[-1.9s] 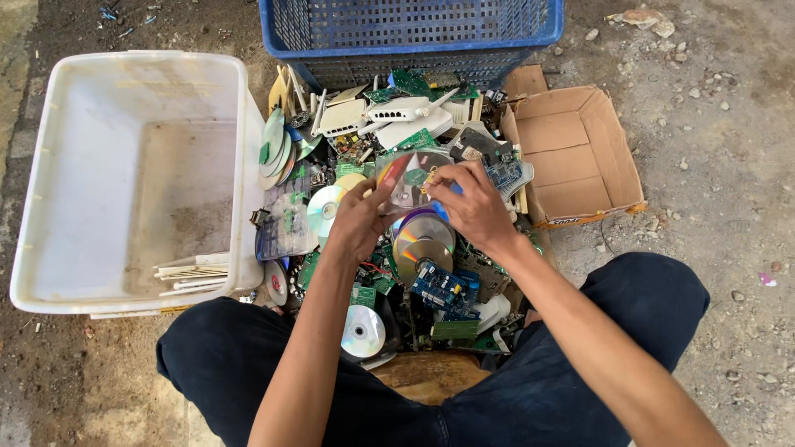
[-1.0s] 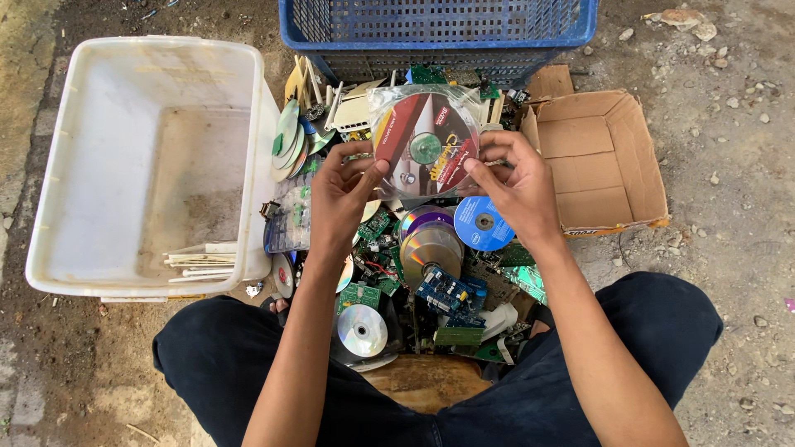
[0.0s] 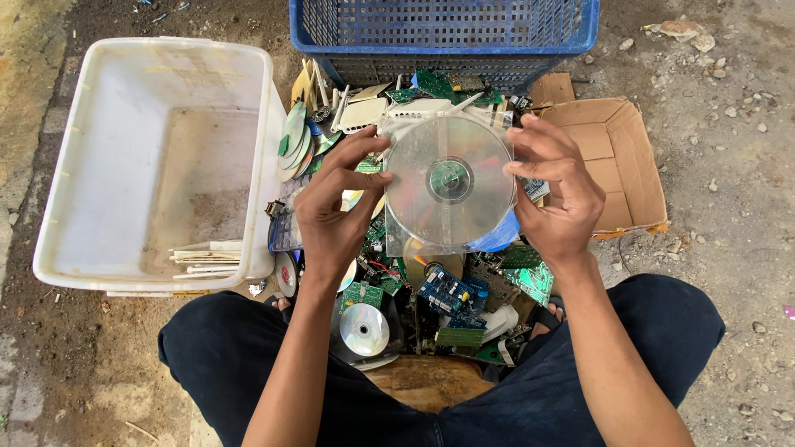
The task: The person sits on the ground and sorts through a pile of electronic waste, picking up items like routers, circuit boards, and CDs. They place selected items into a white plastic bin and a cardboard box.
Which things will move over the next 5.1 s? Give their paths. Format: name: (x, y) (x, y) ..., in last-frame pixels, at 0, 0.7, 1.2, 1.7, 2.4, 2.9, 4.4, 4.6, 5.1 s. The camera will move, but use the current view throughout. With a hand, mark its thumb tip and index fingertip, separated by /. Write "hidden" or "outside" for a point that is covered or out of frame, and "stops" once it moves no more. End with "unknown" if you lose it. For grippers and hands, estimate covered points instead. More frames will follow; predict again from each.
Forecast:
red and black CD in clear sleeve: (448, 180) (452, 190) (431, 194) (424, 203) (439, 154) (480, 157) (575, 208) stops
blue Intel CD: (497, 232) (497, 232) (497, 232) (497, 232) (497, 232) (497, 232) (497, 232) (497, 232) (506, 216)
left hand: (395, 175)/(395, 177) (384, 197)/(383, 188) (380, 220)/(372, 193) (371, 224)/(362, 208) (388, 176)/(378, 169) (451, 169)/(444, 166) (447, 156)/(446, 150) (424, 133)/(425, 131) (378, 158)/(381, 154)
right hand: (494, 161)/(502, 166) (487, 191)/(502, 185) (483, 210)/(492, 195) (476, 219)/(485, 204) (484, 159)/(483, 146) (517, 155)/(519, 140) (584, 140)/(578, 147) (510, 192)/(546, 197) (529, 226)/(530, 227)

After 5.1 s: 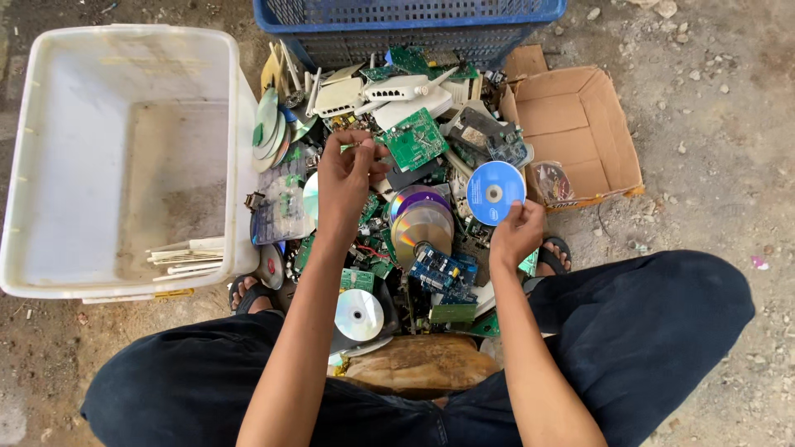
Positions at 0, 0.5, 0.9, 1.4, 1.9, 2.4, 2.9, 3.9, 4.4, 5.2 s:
blue Intel CD: (496, 194) (418, 97) (407, 106) (432, 126) (436, 104) (583, 35) (555, 169) (544, 187) stops
PES 2016 game disc: (422, 237) (422, 237) (422, 237) (422, 237) (422, 237) (422, 237) (422, 237) (422, 237) (408, 232) (383, 85)
left hand: (368, 141)/(371, 137) (391, 119)/(385, 98) (355, 126)/(354, 97) (362, 131)/(361, 139) (378, 130)/(357, 112) (425, 118)/(413, 101) (441, 129)/(432, 119) (391, 104)/(379, 83) (332, 111)/(322, 94) (337, 119)/(333, 102)
right hand: (518, 202)/(519, 204) (468, 96)/(468, 76) (457, 112)/(457, 89) (484, 111)/(499, 117) (489, 119)/(508, 103) (611, 38)/(620, 28) (573, 172)/(571, 161) (402, 161)/(417, 166) (400, 239)/(397, 227) (431, 80)/(432, 67)

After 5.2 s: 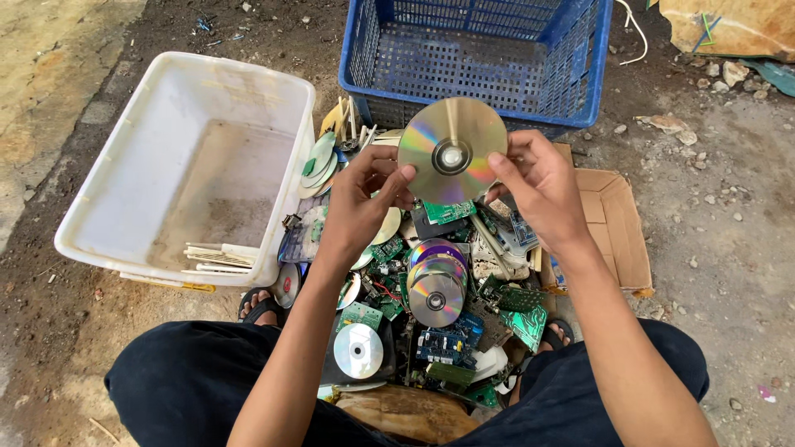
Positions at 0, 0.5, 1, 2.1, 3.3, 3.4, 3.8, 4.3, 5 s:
PES 2016 game disc: (452, 151) (452, 156) (443, 158) (590, 214) (564, 269) stops
Minions DVD: (436, 300) (436, 300) (436, 300) (436, 300) (436, 300) (436, 300) (430, 297) (432, 277) (466, 164)
left hand: (412, 169)/(410, 156) (386, 155)/(394, 146) (398, 158)/(387, 127) (422, 173)/(418, 165) (452, 207)/(448, 203) (451, 200)/(448, 191) (430, 184)/(427, 176) (392, 199)/(389, 193) (424, 178)/(419, 173)
right hand: (491, 156)/(493, 147) (533, 156)/(511, 140) (499, 165)/(505, 133) (612, 201)/(608, 194) (560, 236)/(563, 240) (527, 244)/(530, 244) (430, 305)/(434, 264) (432, 274)/(442, 264) (502, 183)/(501, 177)

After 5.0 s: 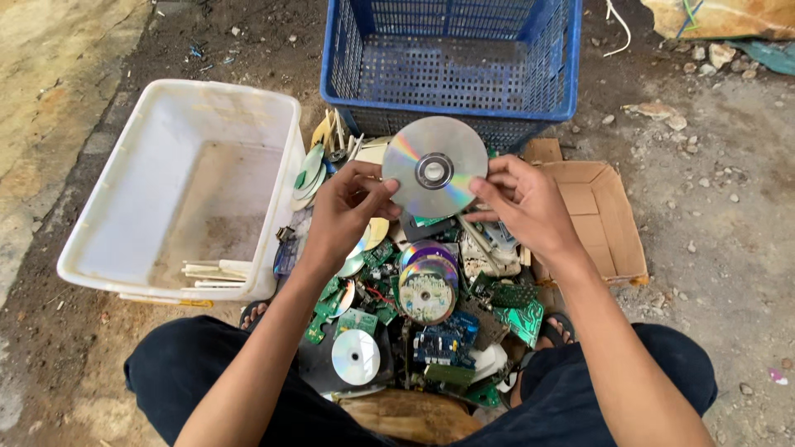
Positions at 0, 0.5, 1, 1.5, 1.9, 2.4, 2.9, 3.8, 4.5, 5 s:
Minions DVD: (434, 168) (418, 182) (399, 171) (399, 173) (400, 168) (440, 155) (564, 206) (552, 259) stops
pale green patterned CD: (426, 297) (426, 297) (426, 297) (426, 297) (426, 297) (426, 297) (426, 297) (426, 297) (421, 292) (391, 192)
left hand: (396, 184)/(392, 179) (341, 173)/(354, 151) (353, 179)/(345, 153) (351, 179)/(345, 152) (354, 176)/(347, 152) (372, 180)/(369, 159) (361, 187)/(362, 181) (352, 171)/(353, 165) (293, 187)/(295, 176) (356, 199)/(362, 189)
right hand: (471, 183)/(471, 177) (483, 168)/(474, 178) (463, 170)/(464, 146) (455, 173)/(447, 173) (457, 167)/(452, 168) (490, 141)/(483, 143) (589, 200)/(586, 204) (546, 150)/(546, 153) (421, 291)/(430, 272) (412, 157)/(407, 158)

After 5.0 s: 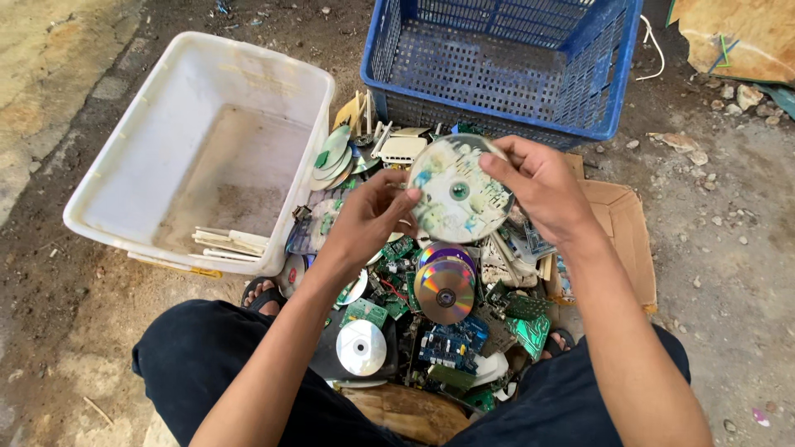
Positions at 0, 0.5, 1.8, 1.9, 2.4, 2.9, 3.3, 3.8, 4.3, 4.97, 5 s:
pale green patterned CD: (460, 190) (443, 157) (569, 153) (594, 177) (563, 274) stops
Diego's Arctic Rescue DVD: (445, 296) (445, 296) (445, 296) (445, 296) (445, 296) (445, 296) (445, 296) (439, 287) (453, 270) (444, 164) (446, 169)
left hand: (421, 192)/(423, 182) (402, 184)/(390, 176) (422, 180)/(412, 155) (427, 177)/(417, 156) (407, 175)/(402, 170) (412, 172)/(407, 166) (423, 169)/(417, 159) (368, 163)/(368, 154) (367, 160)/(368, 153) (388, 179)/(406, 173) (389, 179)/(406, 172)
right hand: (481, 157)/(472, 156) (482, 176)/(486, 164) (598, 156)/(599, 149) (621, 183)/(621, 178) (571, 275)/(577, 266) (576, 259)/(588, 252) (539, 181)/(545, 178) (431, 293)/(447, 255) (451, 256)/(453, 256) (494, 230)/(502, 187) (515, 225)/(521, 174)

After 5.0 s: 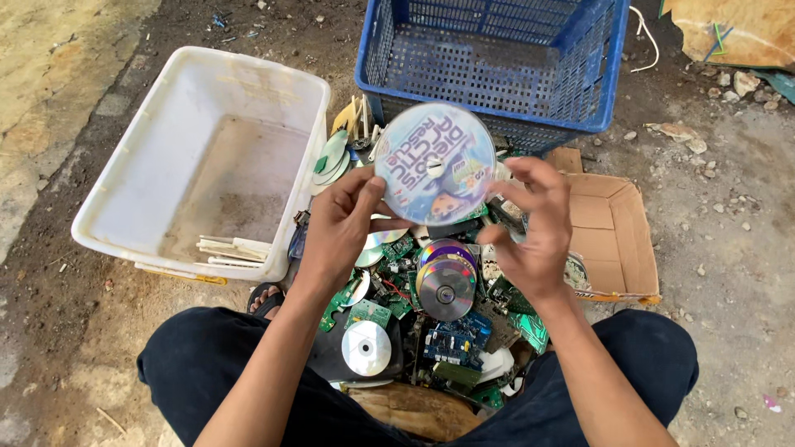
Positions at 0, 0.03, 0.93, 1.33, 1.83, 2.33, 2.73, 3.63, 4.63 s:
Diego's Arctic Rescue DVD: (435, 164) (436, 169) (453, 207) (493, 119) (613, 181) (567, 272) (569, 270) (569, 270) hidden
silver Canon software CD: (445, 293) (445, 293) (445, 293) (445, 293) (445, 293) (445, 293) (445, 293) (441, 286) (452, 179)
left hand: (381, 182)/(400, 175) (382, 182)/(399, 175) (393, 194)/(405, 189) (406, 167)/(400, 140) (431, 167)/(421, 148) (392, 171)/(385, 156) (414, 161)/(406, 147) (354, 179)/(346, 157) (414, 199)/(418, 189)
right hand: (486, 228)/(493, 184) (507, 221)/(511, 171) (497, 197)/(503, 205) (541, 107)/(542, 100) (639, 176)/(633, 177) (572, 269)/(576, 264) (606, 236)/(601, 234) (443, 286)/(452, 260) (514, 210)/(531, 174)

